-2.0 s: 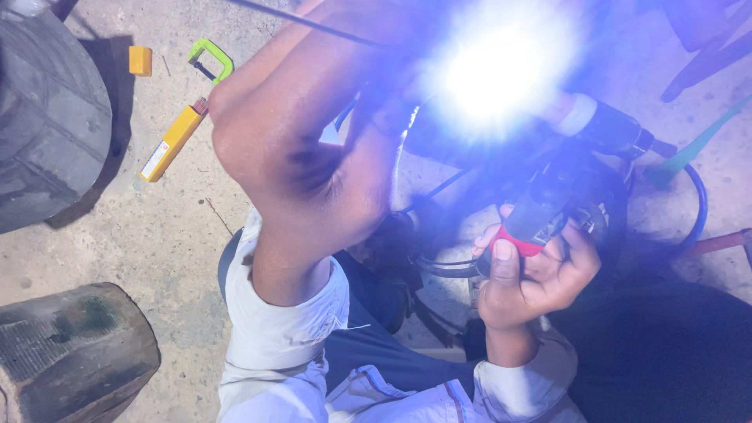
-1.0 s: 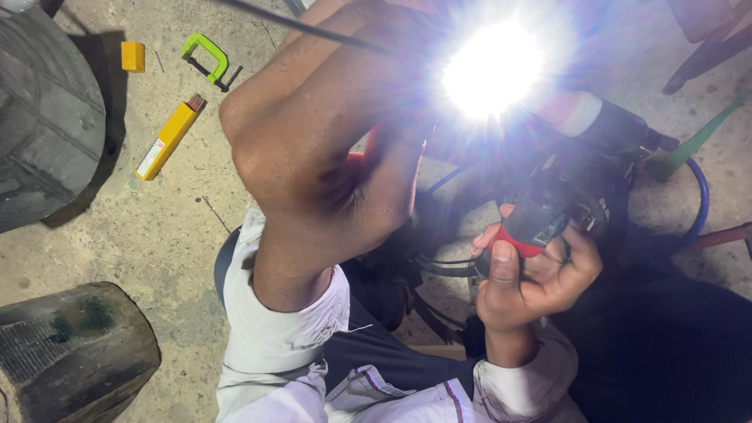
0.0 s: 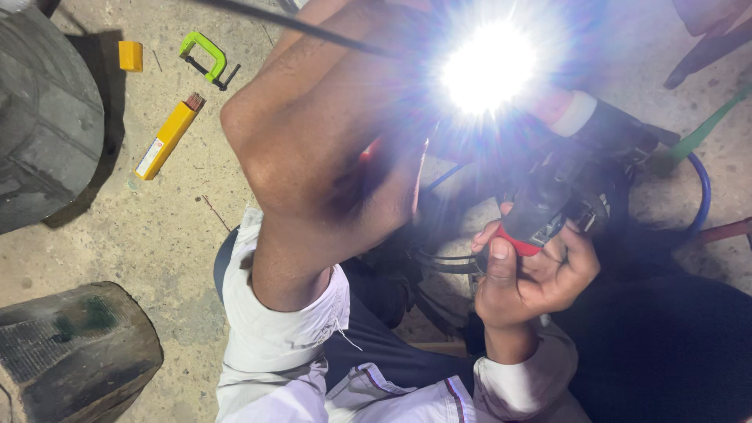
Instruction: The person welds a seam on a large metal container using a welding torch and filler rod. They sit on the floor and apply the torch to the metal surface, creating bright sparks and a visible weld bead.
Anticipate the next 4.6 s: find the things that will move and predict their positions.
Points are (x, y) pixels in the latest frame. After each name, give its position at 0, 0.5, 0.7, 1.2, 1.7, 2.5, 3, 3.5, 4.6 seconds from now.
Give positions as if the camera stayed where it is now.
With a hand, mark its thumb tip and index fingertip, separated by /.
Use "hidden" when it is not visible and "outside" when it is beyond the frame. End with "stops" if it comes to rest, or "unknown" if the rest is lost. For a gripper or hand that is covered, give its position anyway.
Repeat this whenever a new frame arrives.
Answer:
thin metal filler rod: (305, 28) (254, 40) (245, 41) (236, 46) (229, 70) (229, 68) (223, 80) (222, 62) (298, 35)
left hand: (411, 103)/(458, 79) (416, 107)/(459, 82) (418, 107)/(456, 80) (416, 106)/(452, 77) (410, 120)/(442, 80) (414, 126)/(434, 92) (398, 113)/(443, 39) (406, 123)/(425, 83) (406, 114)/(442, 61)

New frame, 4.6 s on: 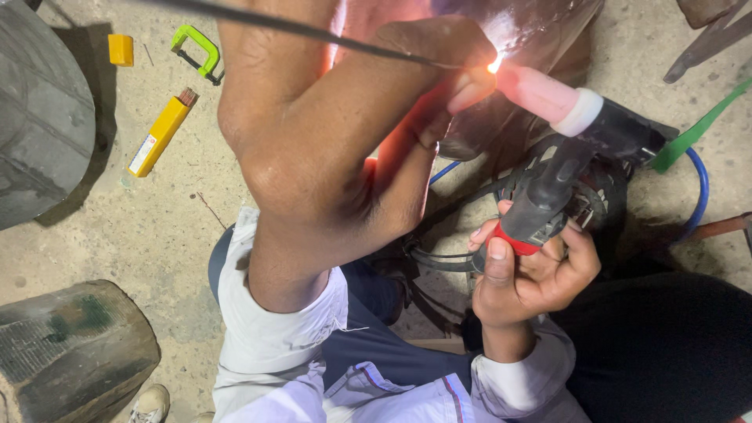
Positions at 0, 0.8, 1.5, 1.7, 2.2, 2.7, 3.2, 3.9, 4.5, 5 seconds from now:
thin metal filler rod: (300, 29) (340, 16) (277, 31) (250, 34) (278, 33) (299, 33) (356, 32) (393, 28) (333, 31) (240, 36)
left hand: (410, 111)/(449, 56) (391, 90)/(397, 37) (416, 98)/(442, 44) (419, 110)/(451, 60) (420, 111)/(450, 58) (410, 117)/(440, 61) (415, 109)/(451, 52) (445, 68)/(479, 40) (407, 114)/(439, 56) (403, 115)/(428, 61)

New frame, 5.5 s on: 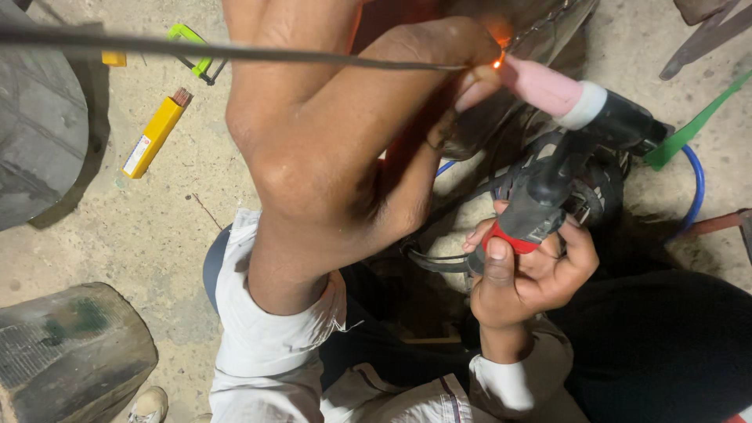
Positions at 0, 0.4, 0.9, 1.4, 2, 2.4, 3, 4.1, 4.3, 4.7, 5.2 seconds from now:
thin metal filler rod: (235, 53) (261, 39) (242, 82) (243, 76) (248, 77) (251, 131) (218, 59) (244, 50) (266, 53) (259, 51) (251, 106)
left hand: (418, 102)/(451, 61) (409, 121)/(448, 61) (408, 122)/(447, 66) (431, 108)/(456, 58) (411, 122)/(450, 74) (429, 125)/(462, 66) (320, 155)/(260, 62) (356, 114)/(321, 35) (377, 115)/(353, 47) (409, 104)/(409, 55) (405, 97)/(410, 58)

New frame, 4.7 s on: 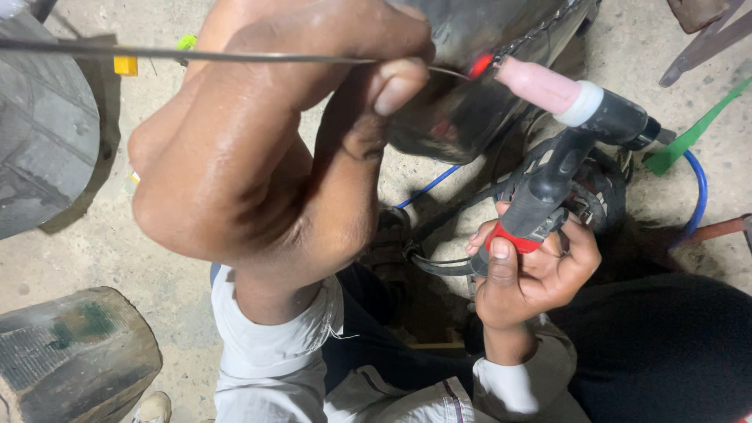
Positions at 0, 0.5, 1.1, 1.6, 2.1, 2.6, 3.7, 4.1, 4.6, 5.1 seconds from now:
thin metal filler rod: (235, 56) (232, 107) (242, 110) (240, 116) (238, 116) (240, 126) (241, 129) (240, 123) (241, 127) (238, 152)
left hand: (381, 103)/(372, 56) (380, 97)/(377, 60) (395, 72)/(400, 39) (399, 77)/(412, 50) (401, 96)/(412, 68) (393, 100)/(402, 58) (405, 98)/(405, 65) (400, 91)/(399, 65) (407, 94)/(412, 61) (409, 57)/(420, 30)

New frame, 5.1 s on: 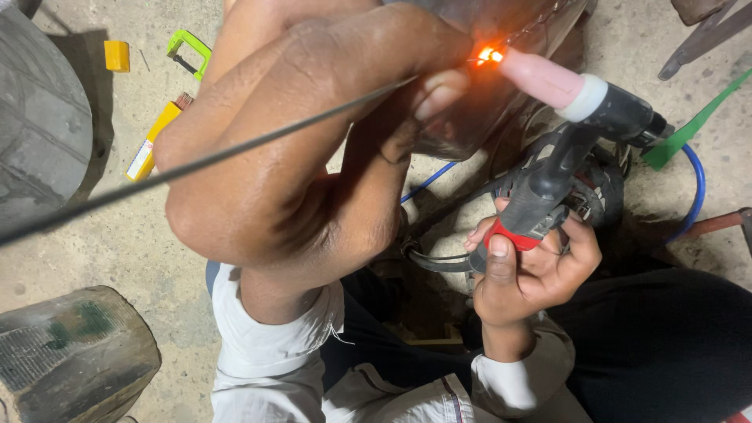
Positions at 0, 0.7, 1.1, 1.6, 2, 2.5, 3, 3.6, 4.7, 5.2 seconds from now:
thin metal filler rod: (229, 152) (224, 171) (221, 190) (227, 156) (221, 163) (218, 204) (219, 208) (222, 155) (226, 185) (232, 190)
left hand: (404, 52)/(416, 25) (389, 123)/(395, 81) (398, 122)/(409, 76) (385, 122)/(396, 40) (398, 98)/(410, 49) (390, 95)/(400, 50) (394, 95)/(405, 50) (395, 101)/(400, 58) (398, 109)/(406, 66) (391, 108)/(397, 64)

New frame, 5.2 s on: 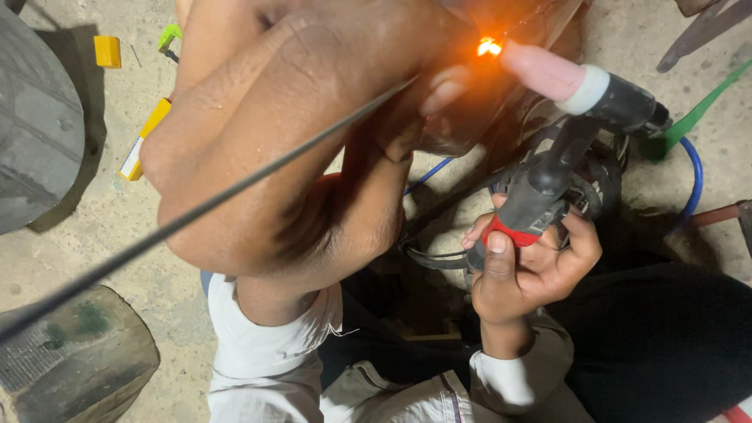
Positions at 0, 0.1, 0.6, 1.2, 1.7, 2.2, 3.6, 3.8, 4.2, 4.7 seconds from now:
thin metal filler rod: (223, 195) (225, 190) (227, 186) (218, 236) (230, 259) (211, 202) (214, 196) (211, 191) (209, 195) (237, 247)
left hand: (389, 108)/(395, 62) (391, 107)/(397, 61) (388, 113)/(395, 70) (386, 115)/(393, 68) (392, 126)/(401, 76) (376, 132)/(382, 79) (377, 138)/(395, 77) (378, 139)/(396, 79) (382, 143)/(401, 83) (382, 121)/(401, 84)

